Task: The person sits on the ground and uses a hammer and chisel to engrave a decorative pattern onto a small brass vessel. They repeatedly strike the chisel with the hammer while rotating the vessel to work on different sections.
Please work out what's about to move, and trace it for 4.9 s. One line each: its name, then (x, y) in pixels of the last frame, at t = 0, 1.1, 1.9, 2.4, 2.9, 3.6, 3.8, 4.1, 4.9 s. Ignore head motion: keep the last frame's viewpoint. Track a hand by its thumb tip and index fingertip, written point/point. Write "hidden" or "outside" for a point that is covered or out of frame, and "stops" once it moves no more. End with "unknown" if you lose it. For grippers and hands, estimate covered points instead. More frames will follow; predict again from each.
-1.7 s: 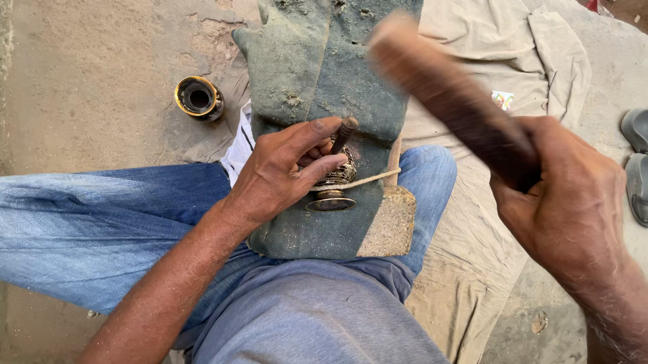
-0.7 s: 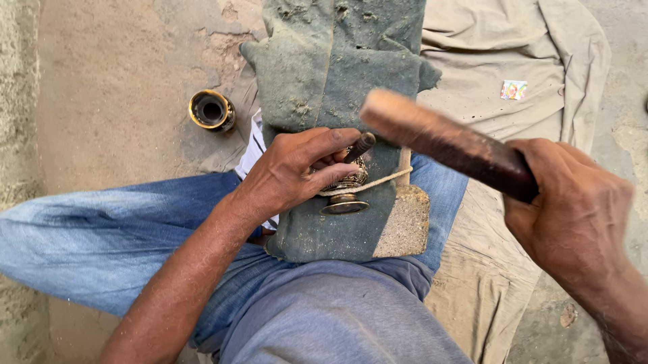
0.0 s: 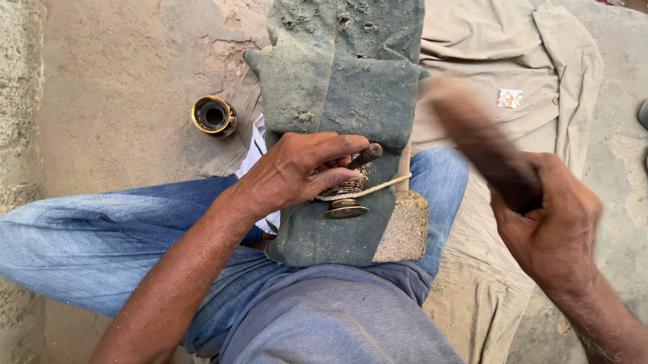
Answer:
wooden stick mallet: (484, 145) (521, 190) (499, 175) (508, 174) (459, 178) (466, 151) (472, 152) (573, 169) (585, 157)
metal chisel: (362, 159) (399, 156) (397, 158) (397, 164) (393, 155) (382, 142) (382, 145) (383, 150) (376, 147)
left hand: (358, 181)/(369, 143) (382, 176)/(413, 140) (380, 180)/(403, 151) (378, 184)/(406, 153) (377, 181)/(392, 148) (369, 170)/(380, 135) (371, 173)/(382, 137) (371, 176)/(390, 138) (366, 178)/(381, 137)
right hand: (499, 184)/(520, 177) (448, 232)/(468, 219) (450, 224)/(459, 208) (452, 217)/(463, 205) (459, 217)/(468, 206) (491, 190)/(501, 164) (501, 184)/(509, 165) (514, 179)/(540, 162) (517, 176)/(541, 153)

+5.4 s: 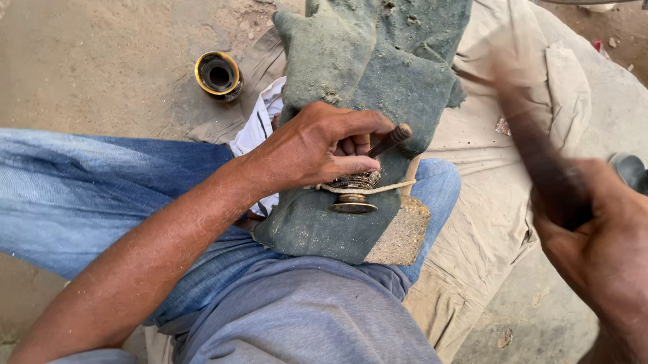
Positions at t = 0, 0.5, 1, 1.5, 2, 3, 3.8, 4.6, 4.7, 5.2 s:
wooden stick mallet: (537, 142) (487, 163) (506, 107) (463, 141) (470, 127) (423, 213) (420, 212) (424, 212) (430, 213) (524, 188)
metal chisel: (388, 143) (377, 150) (365, 139) (354, 146) (345, 140) (338, 219) (316, 215) (327, 187) (329, 154) (362, 144)
engraved black brass vessel: (355, 180) (355, 180) (355, 180) (355, 180) (355, 180) (351, 166) (341, 166) (375, 178) stops
left hand: (374, 172)/(389, 133) (369, 175)/(393, 139) (361, 169)/(372, 126) (356, 171)/(361, 136) (350, 165)/(349, 133) (329, 210)/(348, 192) (302, 216)/(307, 206) (315, 195)/(333, 170) (340, 178)/(347, 148) (365, 171)/(365, 131)
right hand: (533, 200)/(545, 181) (549, 198)/(564, 176) (557, 181)/(580, 147) (541, 169)/(548, 139) (553, 178)/(560, 145) (399, 219)/(404, 207) (397, 222)/(400, 212) (401, 223)/(405, 212) (405, 224)/(411, 211) (455, 243)/(482, 212)

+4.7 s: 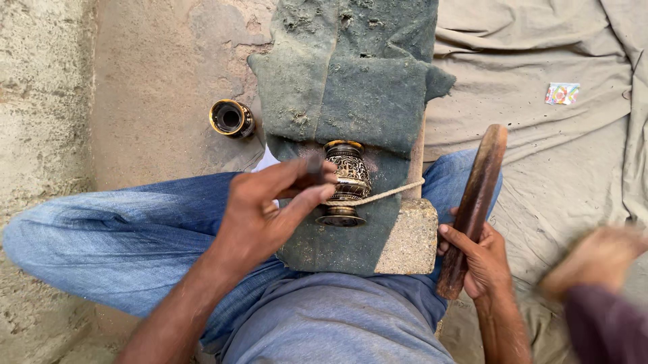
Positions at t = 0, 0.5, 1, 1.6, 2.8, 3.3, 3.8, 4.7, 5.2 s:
wooden stick mallet: (473, 210) (571, 168) (499, 153) (482, 171) (473, 185) (488, 181) (501, 183) (511, 212) (489, 238)
metal chisel: (313, 170) (352, 153) (370, 158) (374, 157) (374, 163) (383, 161) (390, 168) (399, 186) (339, 170)
left hand: (327, 192)/(329, 161) (360, 179)/(353, 140) (369, 180)/(368, 142) (367, 181)/(368, 140) (371, 183)/(378, 142) (374, 181)/(380, 143) (377, 186)/(388, 153) (385, 205)/(395, 175) (345, 197)/(338, 164)
right hand: (444, 227)/(451, 211) (492, 243)/(521, 204) (518, 221)/(541, 148) (508, 216)/(515, 154) (520, 245)/(510, 173) (502, 235)/(522, 172) (493, 251)/(532, 186) (475, 254)/(504, 233) (460, 255)/(475, 227)

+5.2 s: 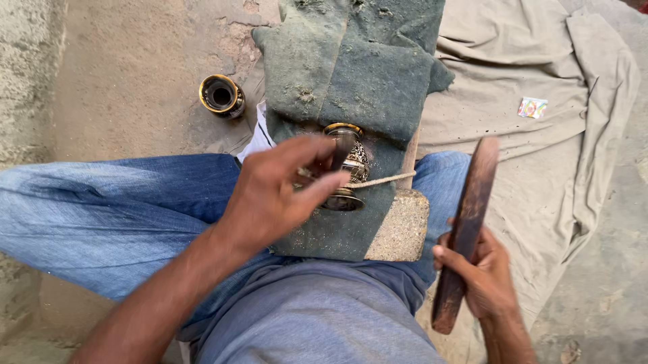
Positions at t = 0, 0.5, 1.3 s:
wooden stick mallet: (466, 235) (523, 155) (542, 121)
metal chisel: (340, 154) (364, 146) (370, 145)
left hand: (344, 181)/(340, 148) (364, 171)/(361, 128) (366, 172)/(371, 127)
right hand: (439, 250)/(453, 225) (540, 212)/(549, 165) (535, 196)/(562, 148)

